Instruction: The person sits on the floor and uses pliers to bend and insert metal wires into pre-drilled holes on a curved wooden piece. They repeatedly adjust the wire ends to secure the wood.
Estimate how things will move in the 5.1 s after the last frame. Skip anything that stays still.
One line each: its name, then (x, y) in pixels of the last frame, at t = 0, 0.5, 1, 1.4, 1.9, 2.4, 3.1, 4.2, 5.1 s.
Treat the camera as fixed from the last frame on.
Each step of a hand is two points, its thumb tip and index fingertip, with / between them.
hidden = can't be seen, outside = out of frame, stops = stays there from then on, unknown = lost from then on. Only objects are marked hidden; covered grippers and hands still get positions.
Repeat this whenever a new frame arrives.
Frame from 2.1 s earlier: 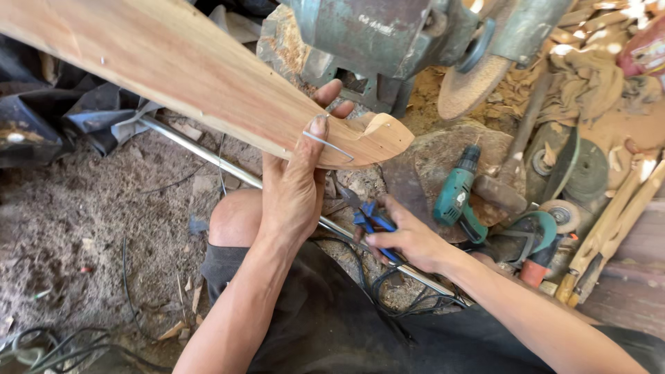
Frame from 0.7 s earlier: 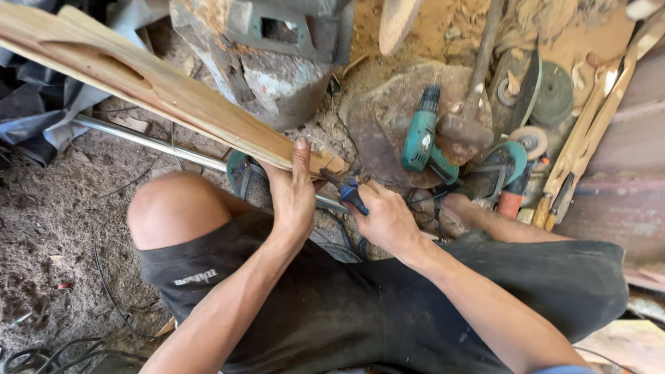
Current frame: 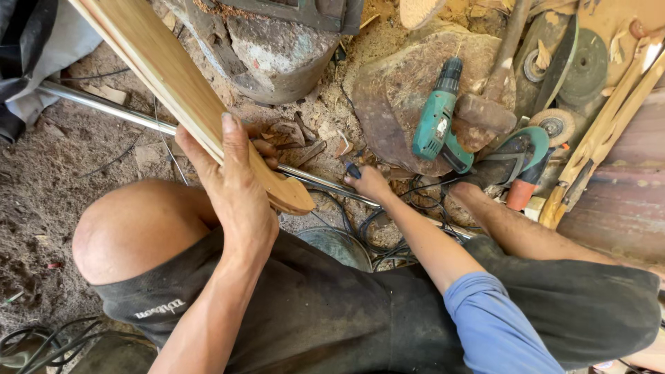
curved wooden piece: (177, 88) (143, 74) (110, 35) (85, 68) (108, 125) (151, 117) (332, 107) (408, 147) (377, 131)
bent metal wire: hidden (307, 150) (291, 143) (297, 164) (269, 323) (292, 305) (318, 313) (344, 365) (336, 343)
left hand: (229, 120)/(188, 107) (169, 108)/(158, 98) (94, 113)/(185, 84) (45, 157)/(149, 90) (35, 226)/(177, 162) (100, 217)/(222, 160) (314, 267)/(288, 119) (352, 339)/(338, 162) (343, 285)/(335, 141)
right hand: (345, 180)/(358, 186) (322, 163)/(320, 146) (302, 147)/(301, 144) (324, 162)/(323, 162) (315, 301)/(312, 311) (322, 301)/(325, 293) (337, 311)/(337, 305) (379, 359)/(354, 359) (384, 338)/(354, 333)

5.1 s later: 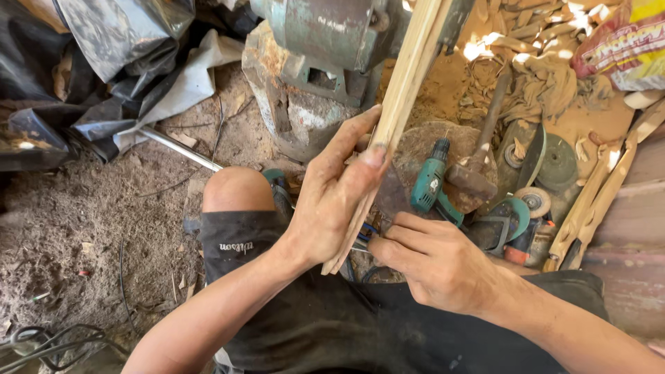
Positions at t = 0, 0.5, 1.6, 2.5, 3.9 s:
curved wooden piece: (403, 93) (394, 91) (365, 126) (355, 123) (249, 74)
blue-handled pliers: (367, 233) (367, 233) hidden hidden (355, 194)
bent metal wire: (361, 248) (361, 249) hidden hidden (325, 157)
left hand: (381, 157)/(381, 113) (379, 157)/(370, 103) (396, 169)/(362, 115) (384, 176)/(334, 101) (234, 81)/(264, 64)
right hand: (392, 264)/(373, 248) (375, 266)/(370, 253) (387, 265)/(370, 256) (382, 244)/(371, 229) (364, 202)/(354, 196)

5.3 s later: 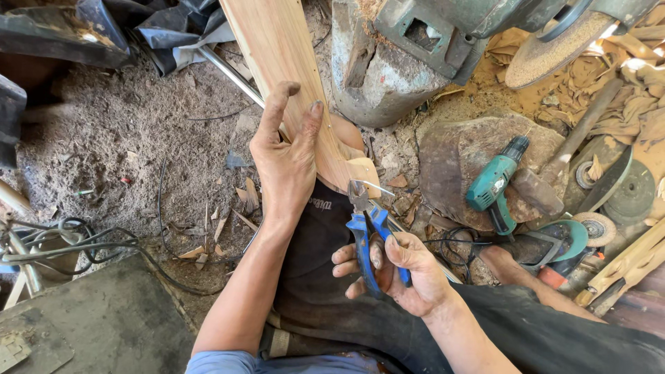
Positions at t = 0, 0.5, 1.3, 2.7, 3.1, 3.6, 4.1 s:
curved wooden piece: (281, 57) (286, 52) (319, 58) (313, 62) outside (338, 145) (355, 219)
blue-handled pliers: (369, 229) (365, 225) (417, 227) (503, 142) stops
bent metal wire: (375, 187) (374, 194) (380, 170) (442, 141) (444, 174) (469, 168) (467, 133)
left hand: (319, 111)/(297, 84) (320, 112)/(288, 80) (368, 173)/(375, 166) (357, 206)/(368, 154) (306, 13)/outside outside (428, 104)/(463, 130)
right hand: (395, 239)/(375, 261) (392, 237)/(378, 264) (432, 239)/(406, 237) (446, 144)/(443, 139) (455, 151)/(451, 141) (482, 166)/(477, 162) (474, 157)/(492, 148)

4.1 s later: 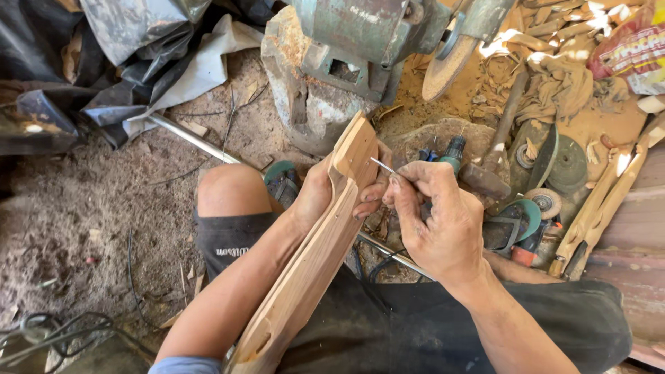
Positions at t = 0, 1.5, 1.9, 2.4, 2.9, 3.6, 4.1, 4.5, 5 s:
curved wooden piece: (312, 260) (341, 258) (351, 258) (355, 259) (361, 261) (360, 258) (366, 261) (367, 261) (369, 268)
bent metal wire: (384, 166) (417, 164) (426, 174) (421, 175) (423, 181) (427, 188) (434, 193) (429, 199) (444, 195)
left hand: (350, 146)/(387, 161) (377, 145)/(401, 185) (391, 155)/(411, 186) (390, 160)/(404, 192) (398, 164)/(413, 195) (403, 163)/(412, 191) (405, 168)/(415, 198) (408, 169)/(416, 199) (415, 175)/(439, 179)
right hand: (396, 184)/(407, 175) (429, 180)/(433, 170) (433, 188)/(431, 193) (428, 190)/(428, 200) (428, 195)/(423, 206) (451, 196)/(444, 192) (455, 200)/(452, 186) (442, 209)/(432, 206) (447, 204)/(428, 205)

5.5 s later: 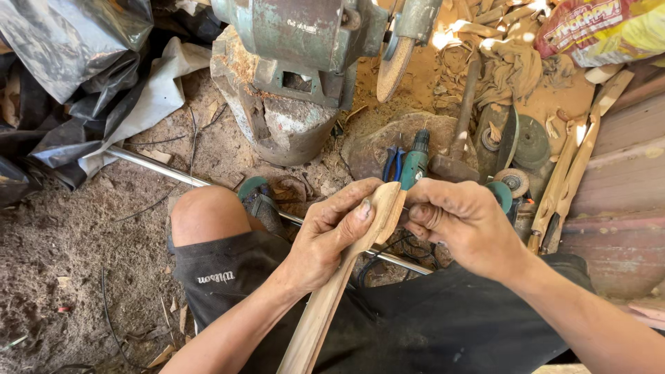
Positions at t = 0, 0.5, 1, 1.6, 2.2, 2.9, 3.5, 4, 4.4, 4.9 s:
curved wooden piece: (330, 291) (331, 304) (333, 289) (364, 254) (399, 193) (364, 162) (386, 156) (369, 159) (360, 162) (367, 163)
blue-handled pliers: (394, 161) (394, 161) (394, 161) (394, 161) (394, 161) (394, 161) (407, 147) (406, 160) (423, 229) (428, 250)
bent metal wire: hidden hidden hidden hidden hidden hidden hidden hidden (388, 237) (395, 249)
left hand: (369, 209)/(392, 190) (382, 217)/(400, 196) (390, 192)/(409, 168) (428, 130)/(451, 132) (392, 83)/(416, 102) (354, 212)/(351, 173) (358, 215)/(357, 186) (346, 179)/(363, 193) (359, 185)/(369, 196) (368, 185)/(376, 190)
right hand: (411, 211)/(391, 207) (421, 210)/(406, 209) (427, 195)/(409, 176) (461, 149)/(455, 142) (485, 115)/(474, 120) (399, 170)/(412, 150) (380, 175)/(402, 160) (396, 180)/(408, 171) (420, 273)/(433, 253) (421, 286)/(423, 273)

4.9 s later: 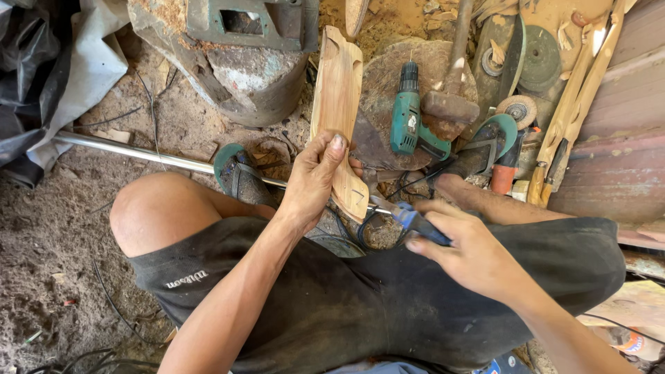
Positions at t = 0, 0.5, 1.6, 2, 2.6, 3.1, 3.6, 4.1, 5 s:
curved wooden piece: (337, 114) (354, 92) (382, 118) (376, 118) (334, 86) (363, 100) (378, 96) (435, 83) (438, 82)
blue-handled pliers: (410, 219) (398, 248) (399, 237) (424, 197) (370, 87) (397, 106) (397, 106) (397, 106) hidden
bent metal wire: (380, 210) hidden hidden hidden hidden hidden (379, 165) hidden hidden
left hand: (341, 141)/(353, 144) (359, 146)/(368, 140) (374, 198)/(377, 198) (352, 168)/(356, 167) (324, 159)/(329, 155) (350, 173)/(354, 169) (360, 177)/(366, 167) (396, 224)/(415, 203) (450, 79)/(453, 61)
right hand: (412, 247)/(414, 231) (416, 245)/(389, 269) (405, 233)/(388, 260) (415, 203)/(411, 210) (369, 116)/(375, 100) (352, 187)/(350, 176) (390, 154)/(388, 154) (452, 100)/(450, 101) outside

